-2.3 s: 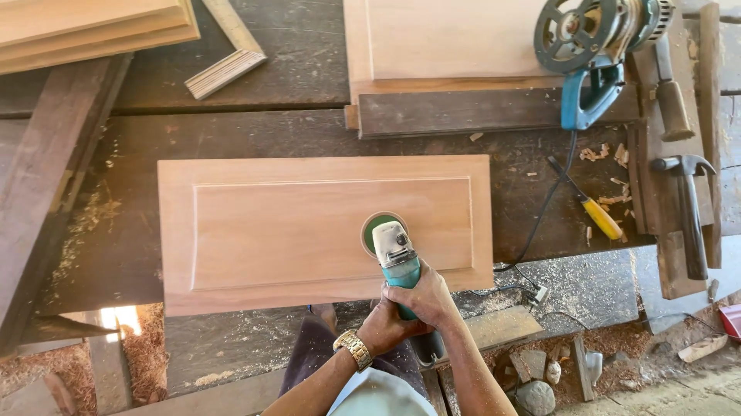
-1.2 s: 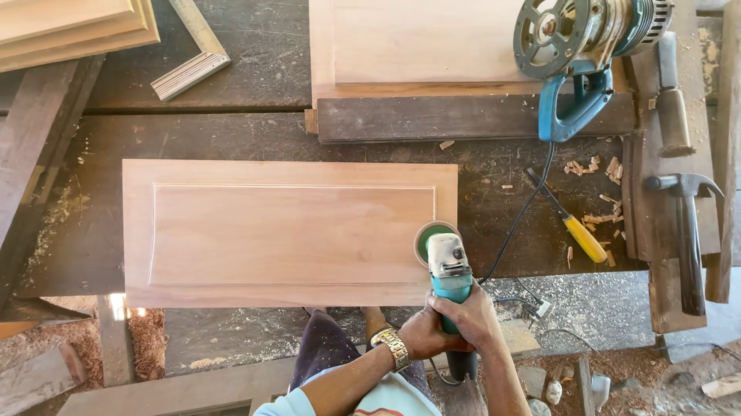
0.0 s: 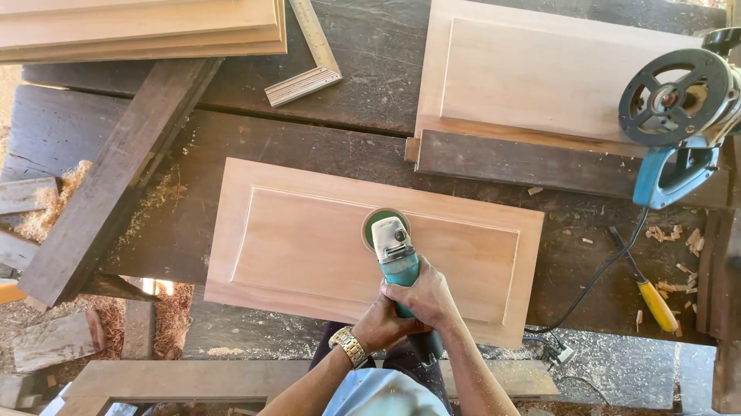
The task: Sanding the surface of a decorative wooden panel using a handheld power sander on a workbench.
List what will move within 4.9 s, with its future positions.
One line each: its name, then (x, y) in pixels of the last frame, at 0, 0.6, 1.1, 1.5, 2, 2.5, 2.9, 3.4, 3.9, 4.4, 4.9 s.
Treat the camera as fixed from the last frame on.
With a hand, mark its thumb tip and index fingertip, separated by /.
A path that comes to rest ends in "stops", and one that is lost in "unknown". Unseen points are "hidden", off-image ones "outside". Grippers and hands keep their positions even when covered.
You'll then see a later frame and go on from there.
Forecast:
teal handheld disc sander: (399, 267) (424, 269) (456, 277) (477, 283) (502, 289) (524, 296) (506, 285) (464, 278) (422, 267) (380, 259) (379, 276)
left hand: (429, 326)/(415, 284) (450, 331)/(442, 288) (478, 340)/(472, 305) (496, 347)/(489, 314) (515, 356)/(508, 321) (529, 362)/(514, 312) (520, 352)/(513, 308) (486, 341)/(476, 301) (448, 328)/(438, 286) (410, 319)/(399, 282) (408, 337)/(398, 298)
right hand: (385, 286)/(405, 268) (408, 287)/(426, 269) (440, 293)/(455, 275) (461, 297)/(474, 281) (483, 302)/(494, 288) (506, 304)/(510, 295) (487, 298)/(493, 287) (448, 293)/(463, 278) (407, 287)/(422, 271) (367, 282)/(385, 259) (364, 299)/(384, 275)

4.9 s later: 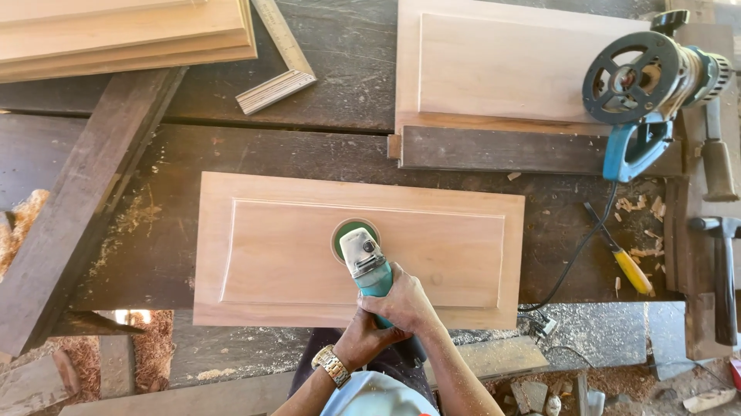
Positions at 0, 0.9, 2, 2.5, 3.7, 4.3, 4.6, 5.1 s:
teal handheld disc sander: (373, 276) (450, 285) (525, 293) (502, 296) (463, 293) (508, 289) (489, 281) (441, 267)
left hand: (409, 333)/(394, 296) (477, 346)/(467, 307) (542, 357)/(529, 313) (528, 359)/(504, 310) (490, 350)/(474, 311) (523, 352)/(503, 299) (510, 343)/(495, 297) (468, 325)/(455, 286)
right hand: (361, 301)/(378, 275) (438, 304)/(451, 285) (510, 307)/(513, 295) (490, 313)/(492, 298) (451, 313)/(464, 292) (494, 301)/(495, 289) (474, 297)/(479, 284) (429, 287)/(441, 266)

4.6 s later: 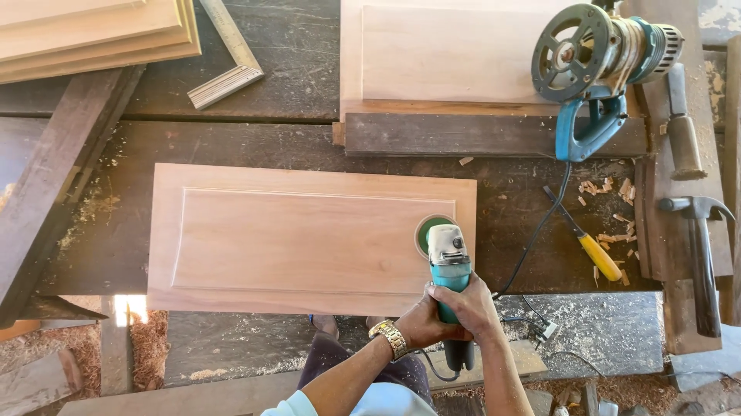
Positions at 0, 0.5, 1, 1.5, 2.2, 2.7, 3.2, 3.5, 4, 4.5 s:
teal handheld disc sander: (450, 274) (402, 261) (348, 252) (395, 248) (464, 254) (456, 250) (407, 242) (375, 235) (320, 228) (270, 224)
left hand: (468, 336)/(460, 292) (426, 317)/(418, 280) (380, 306)/(369, 270) (420, 303)/(407, 267) (485, 314)/(475, 273) (477, 309)/(457, 265) (433, 299)/(413, 257) (402, 289)/(383, 248) (346, 277)/(340, 242) (298, 268)/(293, 236)
right hand: (432, 289)/(442, 278) (386, 279)/(403, 260) (336, 275)/(357, 252) (379, 267)/(395, 250) (447, 270)/(457, 257) (440, 265)/(447, 254) (391, 261)/(403, 248) (360, 254)/(376, 240) (305, 251)/(328, 230) (261, 249)/(283, 224)

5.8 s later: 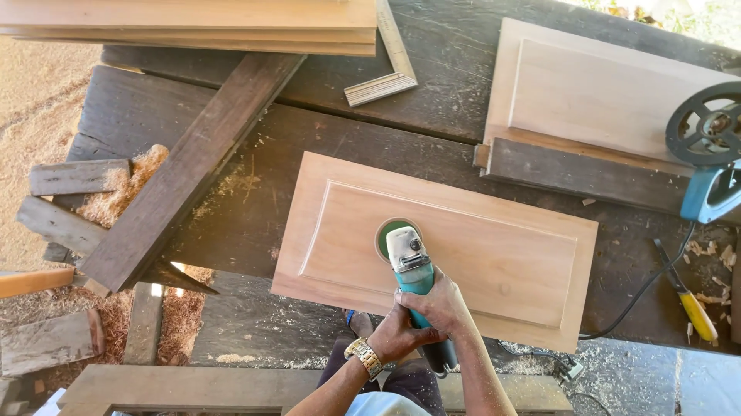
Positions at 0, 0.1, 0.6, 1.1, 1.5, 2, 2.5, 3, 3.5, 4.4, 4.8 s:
teal handheld disc sander: (415, 276) (422, 279) (459, 298) (499, 310) (534, 319) (556, 332) (537, 336) (495, 324) (452, 308) (378, 290) (362, 292)
left hand: (443, 336)/(424, 294) (450, 340)/(432, 297) (484, 364)/(469, 319) (521, 377)/(502, 331) (555, 387)/(536, 339) (574, 399)/(542, 345) (558, 404)/(535, 352) (519, 392)/(497, 340) (475, 374)/(459, 326) (406, 350)/(391, 303) (390, 350)/(381, 309)
right hand: (400, 296)/(413, 276) (407, 298)/(420, 280) (444, 314)/(456, 299) (487, 327)/(494, 309) (523, 333)/(525, 321) (544, 343)/(541, 331) (524, 349)/(524, 339) (482, 341)/(489, 323) (436, 327)/(448, 309) (361, 312)/(378, 287) (344, 314)/(363, 290)

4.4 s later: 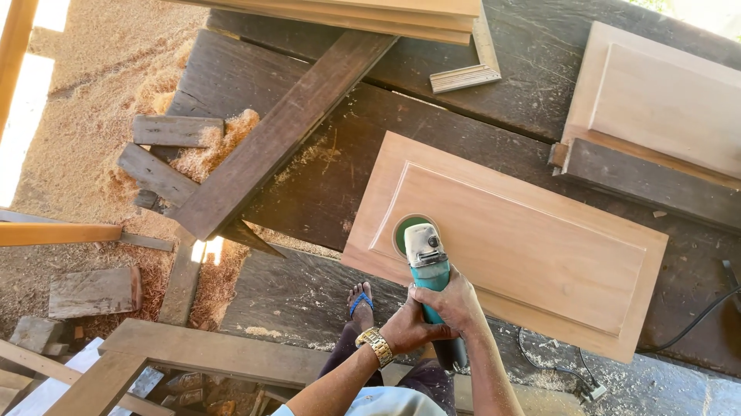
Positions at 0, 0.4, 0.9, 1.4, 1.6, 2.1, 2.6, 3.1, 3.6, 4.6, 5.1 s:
teal handheld disc sander: (430, 273) (414, 272) (425, 285) (471, 303) (489, 315) (521, 333) (554, 350) (586, 371) (600, 379) (551, 341) (587, 359)
left hand: (454, 334)/(439, 289) (439, 331)/(428, 293) (448, 348)/(437, 301) (486, 371)/(477, 332) (504, 382)/(490, 328) (533, 403)/(524, 360) outside/(551, 377) outside/(585, 392) outside/(574, 380) (569, 410)/(552, 360) outside/(581, 379)
right hand: (414, 291)/(428, 271) (398, 290)/(414, 271) (408, 302)/(423, 284) (456, 318)/(468, 303) (473, 327)/(484, 312) (509, 346)/(516, 329) (543, 360)/(547, 350) (570, 379)/(567, 367) (589, 384)/(584, 373) (543, 359)/(546, 338) (578, 371)/(577, 359)

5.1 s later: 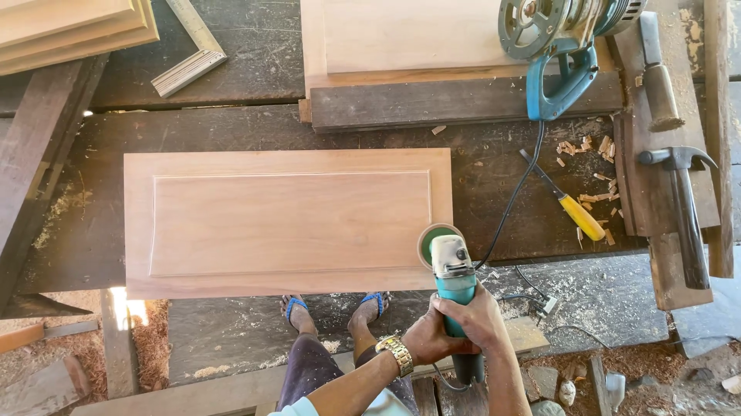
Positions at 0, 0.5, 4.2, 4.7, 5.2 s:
teal handheld disc sander: (455, 285) (457, 275) hidden hidden (590, 352)
light wooden raised panel: (289, 221) (289, 221) outside (131, 154) (259, 246)
left hand: (476, 351)/(462, 306) (474, 338)/(457, 287) outside (251, 125)/(271, 111) (348, 322)/(371, 283)

